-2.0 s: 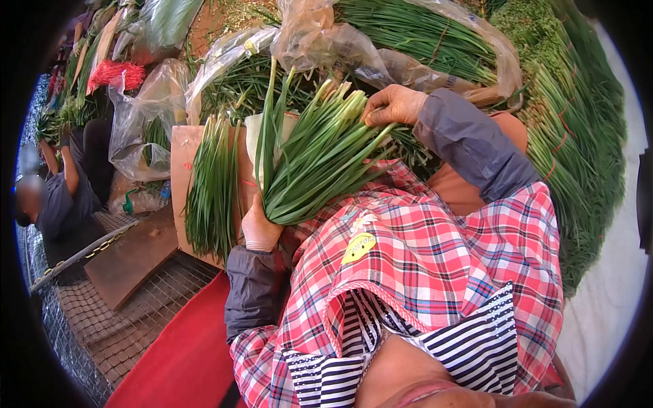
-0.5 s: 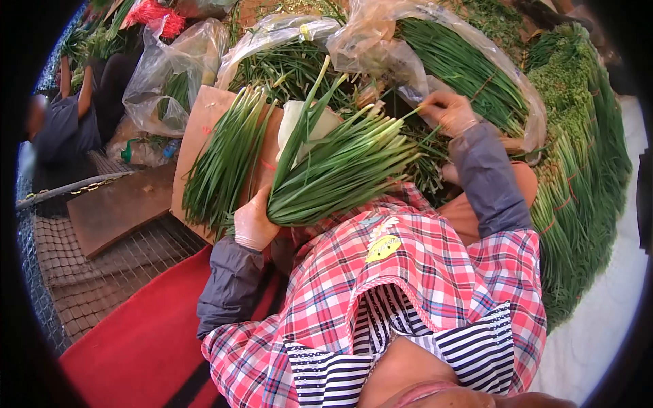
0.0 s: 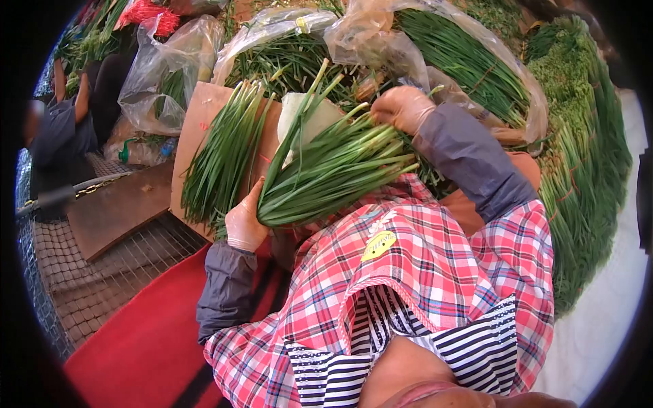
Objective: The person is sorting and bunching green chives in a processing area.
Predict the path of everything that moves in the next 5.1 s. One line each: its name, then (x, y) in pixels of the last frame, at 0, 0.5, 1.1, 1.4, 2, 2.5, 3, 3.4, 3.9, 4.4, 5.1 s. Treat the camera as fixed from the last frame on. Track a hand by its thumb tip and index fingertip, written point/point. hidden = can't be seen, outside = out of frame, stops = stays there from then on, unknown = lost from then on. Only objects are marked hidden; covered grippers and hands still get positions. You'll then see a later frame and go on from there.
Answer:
loose bunch of green chives: (326, 171) (324, 158) (318, 143) (317, 142) (327, 144) (326, 146) (312, 142) stops
left hand: (273, 212)/(260, 177) (288, 206)/(294, 195) (292, 221)/(295, 203) (291, 222)/(298, 201) (300, 225)/(307, 198) (302, 225)/(309, 197) (300, 221)/(305, 204) (300, 223)/(305, 205) (301, 220)/(307, 201) stops
right hand: (378, 117)/(376, 109) (416, 146)/(391, 123) (465, 97)/(468, 93) (409, 104)/(408, 65) (384, 103)/(368, 84) (419, 58)/(423, 60) (381, 123)/(381, 107) (397, 111)/(401, 89) (433, 111)/(435, 96) (422, 103)/(421, 104) (353, 97)/(355, 90)

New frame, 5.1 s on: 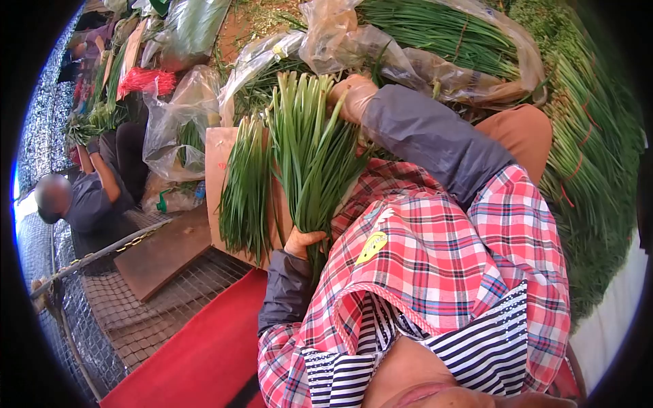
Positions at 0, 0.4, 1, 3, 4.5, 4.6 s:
loose bunch of green chives: (313, 158) (316, 158) (313, 160) (328, 154) (270, 185) (272, 184)
left hand: (321, 235)/(324, 213) (321, 233)/(324, 214) (318, 235)/(325, 216) (334, 228)/(330, 211) (232, 216)/(196, 203) (264, 238)/(238, 235)
right hand: (334, 108)/(336, 100) (420, 107)/(411, 90) (376, 118)/(378, 116) (421, 102)/(427, 97) (345, 208)/(315, 146) (345, 206)/(317, 145)

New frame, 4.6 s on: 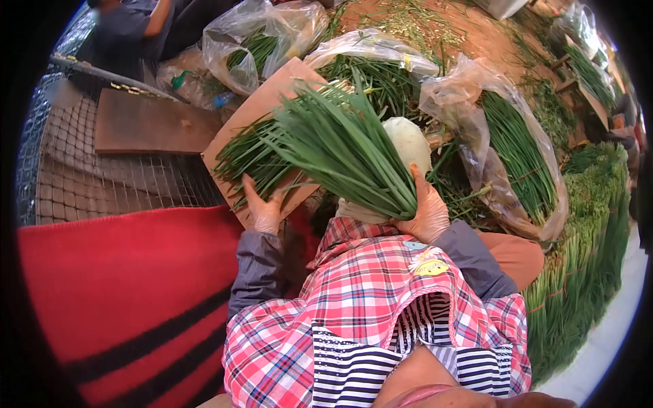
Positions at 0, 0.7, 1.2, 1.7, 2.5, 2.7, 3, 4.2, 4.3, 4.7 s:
loose bunch of green chives: (352, 158) (383, 126) (373, 123) (395, 139) (410, 131) (393, 105) (413, 113) (415, 136) (405, 155) (433, 149)
left hand: (289, 192)/(264, 170) (405, 159)/(408, 139) (393, 140)/(399, 111) (408, 144)/(408, 123) (374, 85)/(378, 69) (336, 63)/(338, 52) (373, 66)/(370, 53) (400, 92)/(400, 87) (390, 113)/(386, 98) (406, 110)/(406, 83)
right hand: (394, 222)/(416, 163) (405, 210)/(422, 157) (399, 209)/(394, 172) (420, 213)/(428, 151) (460, 188)/(457, 172) (506, 173)/(498, 173) (498, 162)/(491, 153) (473, 165)/(472, 153) (458, 174)/(461, 163) (484, 161)/(481, 158)

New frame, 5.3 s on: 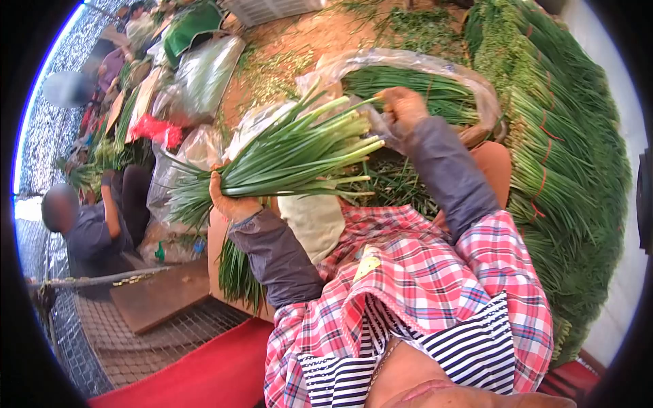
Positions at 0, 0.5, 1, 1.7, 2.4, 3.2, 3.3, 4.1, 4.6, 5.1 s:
loose bunch of green chives: (276, 163) (255, 177) (295, 232) (281, 185) (281, 182) (281, 180) (281, 181) (281, 182) (282, 184) (284, 193)
single chive stalk: (349, 108) (403, 32) hidden hidden hidden hidden hidden hidden hidden hidden
left hand: (213, 177)/(216, 164) (202, 197)/(204, 185) (255, 230)/(255, 205) (239, 205)/(244, 196) (240, 208)/(245, 198) (242, 211)/(249, 198) (241, 211)/(248, 200) (247, 215)/(253, 202) (247, 214)/(256, 198) (243, 219)/(248, 202)
right hand: (382, 91)/(378, 95) (446, 58)/(435, 50) (336, 185)/(331, 188) (369, 155)/(365, 161) (313, 191)/(310, 180) (336, 169)/(333, 166) (326, 168)/(323, 170) (336, 229)/(335, 230) (351, 181)/(344, 177) (331, 209)/(326, 204)

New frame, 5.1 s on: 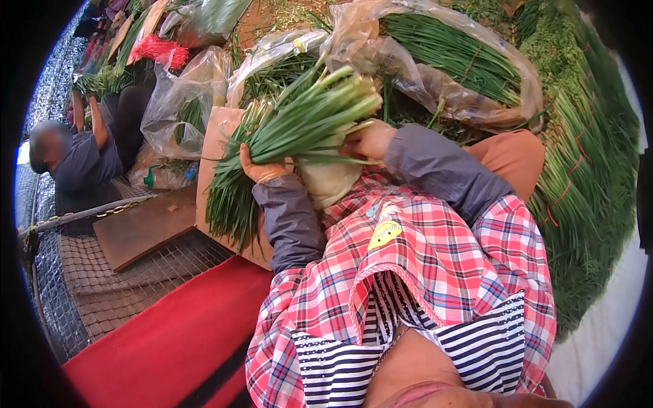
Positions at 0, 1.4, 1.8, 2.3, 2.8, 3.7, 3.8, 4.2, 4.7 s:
loose bunch of green chives: (296, 124) (295, 144) (294, 149) (246, 164) (236, 191) (256, 190) stops
left hand: (243, 147)/(252, 129) (246, 147)/(240, 134) (245, 150)/(238, 137) (215, 162)/(218, 153) (213, 215)/(211, 199) (275, 242)/(282, 237) (279, 249)/(285, 243) (286, 200)/(241, 175) (286, 192)/(246, 180)
right hand: (347, 152)/(342, 145) (400, 104)/(394, 95) (361, 117)/(359, 114) (462, 105)/(465, 98) (275, 208)/(213, 196) (274, 178)/(252, 183) (271, 177)/(252, 180) (284, 177)/(263, 175) (271, 143)/(259, 114)

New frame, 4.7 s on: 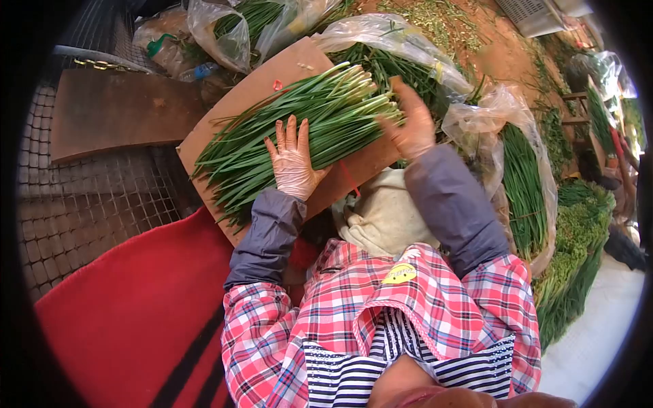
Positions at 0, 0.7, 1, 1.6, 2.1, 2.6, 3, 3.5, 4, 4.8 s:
tied bundle of untrimmed chives: (527, 189) (527, 189) (527, 189) (527, 189) (527, 189) (527, 189) (525, 179) (520, 186) (532, 187) (533, 169)
left hand: (328, 166)/(302, 120) (335, 168)/(318, 105) (335, 165)/(318, 104) (335, 166)/(319, 105) (341, 156)/(321, 102) (492, 244)/(504, 224) (476, 235)/(483, 214) (465, 237)/(473, 218) (459, 235)/(467, 217) (531, 223)/(529, 223)
right hand: (376, 119)/(392, 82) (366, 93)/(375, 95) (360, 90)/(365, 93) (472, 148)/(477, 145) (477, 206)/(474, 200) (540, 194)/(553, 188) (528, 218)/(543, 195) (526, 229)/(535, 207) (537, 232)/(547, 209) (516, 228)/(534, 206)

